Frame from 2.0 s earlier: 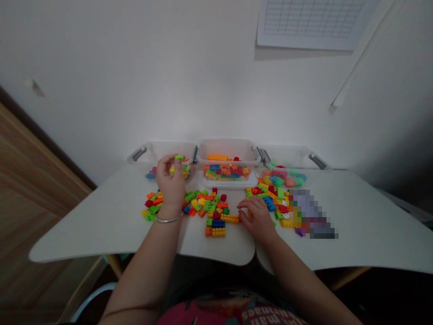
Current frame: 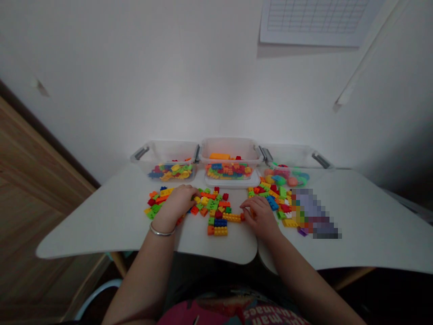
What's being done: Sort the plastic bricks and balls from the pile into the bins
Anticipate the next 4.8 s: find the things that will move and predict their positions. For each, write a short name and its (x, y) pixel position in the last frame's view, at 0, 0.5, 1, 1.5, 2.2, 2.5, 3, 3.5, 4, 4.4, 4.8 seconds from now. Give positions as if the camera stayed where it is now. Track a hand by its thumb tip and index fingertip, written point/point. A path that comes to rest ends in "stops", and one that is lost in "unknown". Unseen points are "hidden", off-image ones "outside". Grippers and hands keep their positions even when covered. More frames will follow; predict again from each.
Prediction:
small yellow brick: hidden hidden (223, 198) (244, 204) (286, 160) (283, 164) hidden hidden hidden hidden hidden
left hand: (192, 201)/(199, 198) (195, 200)/(200, 196) (220, 196)/(222, 193) (232, 201)/(234, 198) (224, 203)/(226, 198) (224, 202)/(226, 198) (224, 202)/(227, 198) (221, 200)/(227, 195) (196, 193)/(198, 186) (198, 194)/(201, 187) (203, 193)/(204, 187)
right hand: (246, 209)/(241, 210) (247, 209)/(242, 210) (245, 207)/(242, 203) (244, 207)/(244, 202) (284, 160)/(289, 162) (283, 162)/(287, 165) (268, 181)/(267, 179) (250, 203)/(246, 201) stops

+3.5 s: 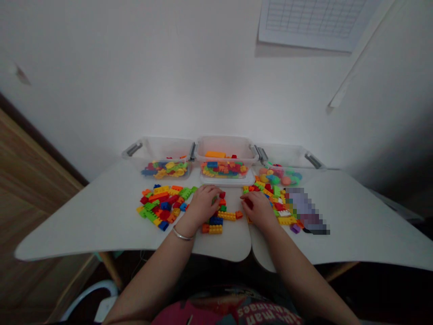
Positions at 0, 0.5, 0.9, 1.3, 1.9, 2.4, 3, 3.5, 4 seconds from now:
small lime green brick: hidden (194, 189) (195, 190) (198, 188) (208, 146) (210, 153) hidden hidden hidden
left hand: (216, 198)/(222, 193) (190, 192)/(192, 184) (193, 193)/(196, 185) (198, 191)/(199, 186) (208, 152)/(202, 142) (210, 155)/(204, 143) (209, 171)/(211, 166) (197, 200)/(202, 195) (199, 199)/(202, 193)

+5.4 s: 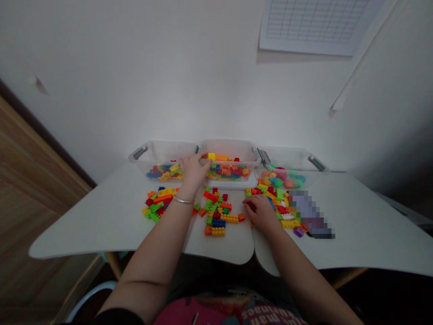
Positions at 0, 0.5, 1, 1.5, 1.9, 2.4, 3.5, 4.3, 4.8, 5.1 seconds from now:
long orange brick: (211, 197) (211, 197) (211, 197) (211, 196) (211, 196) (216, 182) hidden hidden hidden hidden
left hand: (210, 160)/(208, 155) (207, 165)/(209, 158) (209, 196)/(213, 192) (203, 196)/(209, 194) (205, 198)/(207, 194) (209, 185)/(209, 181) (219, 159)/(218, 154) (205, 180)/(208, 179) (206, 190)/(207, 186) (207, 192)/(208, 188)

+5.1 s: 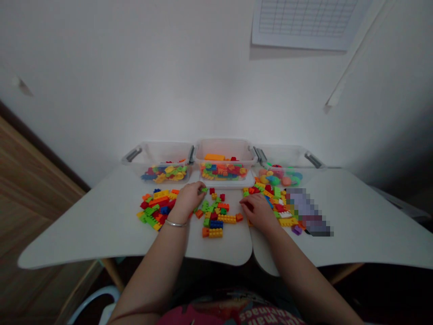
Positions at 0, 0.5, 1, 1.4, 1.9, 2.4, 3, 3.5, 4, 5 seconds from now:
small lime green brick: (204, 190) (204, 191) (208, 187) (216, 165) (220, 158) hidden hidden hidden hidden hidden
small red brick: (212, 190) (212, 190) (212, 190) (212, 190) (212, 190) (212, 190) hidden hidden (209, 191) (213, 154)
left hand: (204, 193)/(205, 189) (204, 194)/(205, 191) (209, 189)/(210, 182) (215, 165)/(213, 162) (221, 159)/(221, 155) (221, 160)/(220, 158) (215, 191)/(222, 191) (208, 195)/(215, 193) (207, 193)/(212, 191) (213, 156)/(214, 156)

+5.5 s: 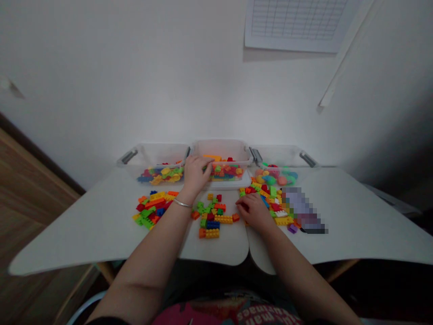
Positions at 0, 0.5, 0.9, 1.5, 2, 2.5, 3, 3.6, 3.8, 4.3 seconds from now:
small yellow brick: (210, 197) (210, 197) (210, 197) (212, 194) (209, 161) (211, 157) hidden hidden hidden hidden
left hand: (211, 164)/(214, 161) (213, 186)/(215, 184) (209, 196)/(213, 191) (210, 196)/(213, 192) (210, 167)/(206, 157) (209, 160)/(209, 155) (211, 163)/(213, 159) (220, 196)/(225, 195) (219, 198)/(223, 195) (216, 197)/(218, 193)

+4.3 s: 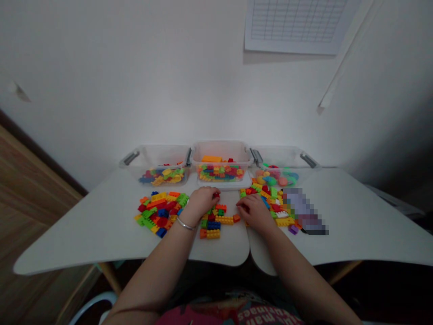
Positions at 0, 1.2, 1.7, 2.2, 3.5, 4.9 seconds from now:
rounded red brick: (216, 195) (214, 158) hidden hidden hidden hidden
small orange brick: (236, 218) (236, 218) (236, 218) (236, 218) (236, 205) (242, 155)
left hand: (217, 198)/(219, 194) (215, 160)/(214, 155) (214, 162)/(216, 159) (210, 181)/(213, 177) (209, 195)/(211, 194) (209, 197)/(210, 199)
right hand: (240, 207)/(237, 208) (241, 207)/(238, 208) (240, 206)/(237, 208) (238, 210)/(237, 208) (236, 202)/(238, 203) (240, 156)/(241, 154)

